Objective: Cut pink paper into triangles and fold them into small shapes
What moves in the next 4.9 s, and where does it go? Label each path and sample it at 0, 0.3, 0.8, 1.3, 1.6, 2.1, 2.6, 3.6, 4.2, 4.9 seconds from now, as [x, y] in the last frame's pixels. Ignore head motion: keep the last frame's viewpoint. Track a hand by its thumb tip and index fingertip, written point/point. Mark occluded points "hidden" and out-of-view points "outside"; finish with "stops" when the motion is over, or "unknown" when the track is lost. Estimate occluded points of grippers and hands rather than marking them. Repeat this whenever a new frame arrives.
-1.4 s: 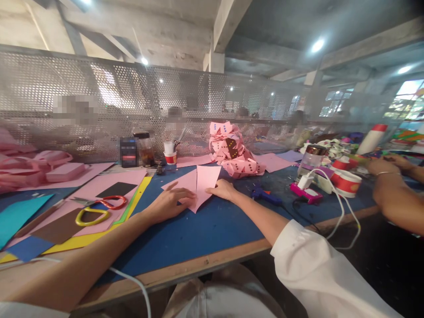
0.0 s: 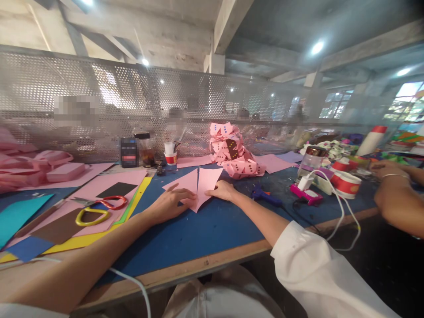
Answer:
right hand: [204, 193]/[210, 193] [205, 194]/[210, 194] [206, 193]/[210, 193] [205, 193]/[211, 193] [205, 193]/[211, 194] [207, 194]/[210, 193] [204, 193]/[212, 199] [206, 196]/[211, 198] [204, 197]/[210, 200] [203, 196]/[210, 202]

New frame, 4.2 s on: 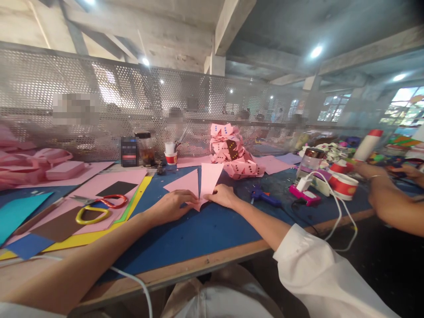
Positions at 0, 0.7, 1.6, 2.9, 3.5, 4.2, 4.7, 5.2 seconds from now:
left hand: [195, 205]/[200, 206] [195, 205]/[200, 207] [194, 206]/[200, 207] [192, 209]/[200, 210] [191, 210]/[200, 211] [190, 213]/[200, 211] stops
right hand: [204, 196]/[211, 200] [203, 196]/[210, 202] [205, 200]/[207, 200] [204, 202]/[207, 202] [202, 204]/[205, 204] stops

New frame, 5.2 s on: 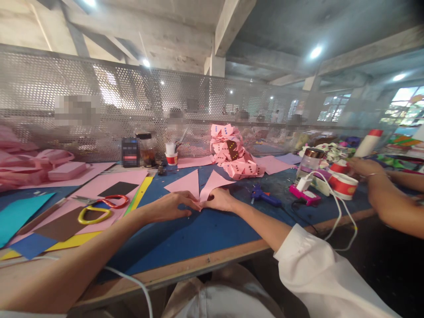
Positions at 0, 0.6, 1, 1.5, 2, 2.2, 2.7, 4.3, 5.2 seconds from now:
pink paper triangle: [212, 184] [212, 184] [212, 184] [212, 183] [204, 189] [200, 193] [197, 183] [196, 178] [193, 187]
left hand: [189, 213]/[201, 211] [190, 214]/[201, 211] [189, 216]/[200, 212] [190, 216]/[200, 212] [195, 188]/[201, 184] [194, 186]/[196, 176] [187, 181]/[186, 173] unknown
right hand: [200, 205]/[205, 206] [201, 206]/[207, 206] [200, 207]/[205, 206] [203, 206]/[206, 206] [197, 204]/[196, 202] [197, 213]/[193, 213] [195, 204]/[197, 203] [210, 184]/[217, 189] [213, 186]/[212, 189]

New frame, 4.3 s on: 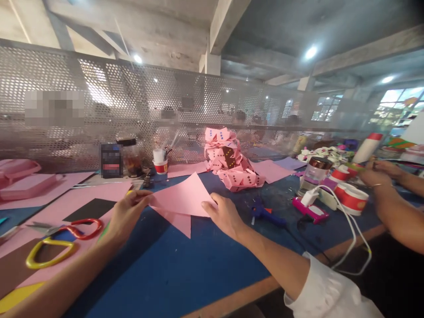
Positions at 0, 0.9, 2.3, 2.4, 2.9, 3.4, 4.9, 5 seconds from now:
pink paper triangle: [186, 198] [183, 208] [187, 210] [187, 210] [185, 211] [191, 226] [195, 224] [195, 223]
right hand: [204, 204]/[212, 210] [207, 205]/[207, 210] [211, 202]/[212, 208] [210, 203]/[212, 208] [206, 209]/[210, 210] [218, 220]/[218, 224] [220, 213]/[219, 220] [220, 210]/[219, 218]

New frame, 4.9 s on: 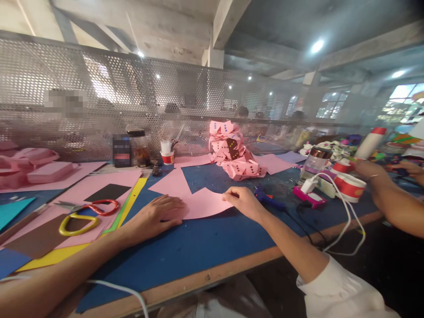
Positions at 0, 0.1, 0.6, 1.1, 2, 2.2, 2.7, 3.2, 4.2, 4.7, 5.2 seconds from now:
pink paper triangle: [202, 204] [201, 203] [199, 200] [199, 210] stops
left hand: [180, 221]/[187, 208] [180, 219]/[187, 208] [177, 212]/[181, 213] [177, 221]/[177, 227] [178, 223]/[177, 228] [179, 223]/[177, 229] [180, 223]/[176, 230] stops
right hand: [224, 195]/[224, 201] [225, 192]/[224, 199] [225, 191]/[224, 198] [212, 223]/[214, 220] [211, 223]/[214, 223] [212, 223]/[215, 223] [213, 222]/[216, 223] [212, 223]/[216, 225] [213, 221]/[217, 223] [214, 220]/[218, 222] [207, 228]/[210, 226]

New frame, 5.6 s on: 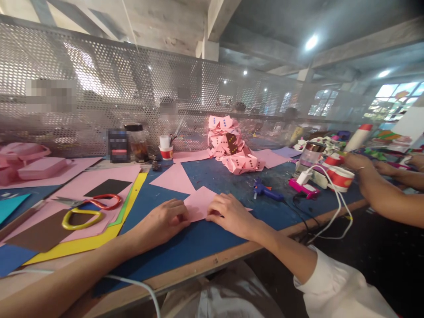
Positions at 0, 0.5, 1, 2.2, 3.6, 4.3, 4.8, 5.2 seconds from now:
left hand: [189, 219]/[185, 223] [189, 216]/[186, 222] [190, 217]/[186, 221] [185, 217]/[180, 220] [180, 219]/[173, 221] stops

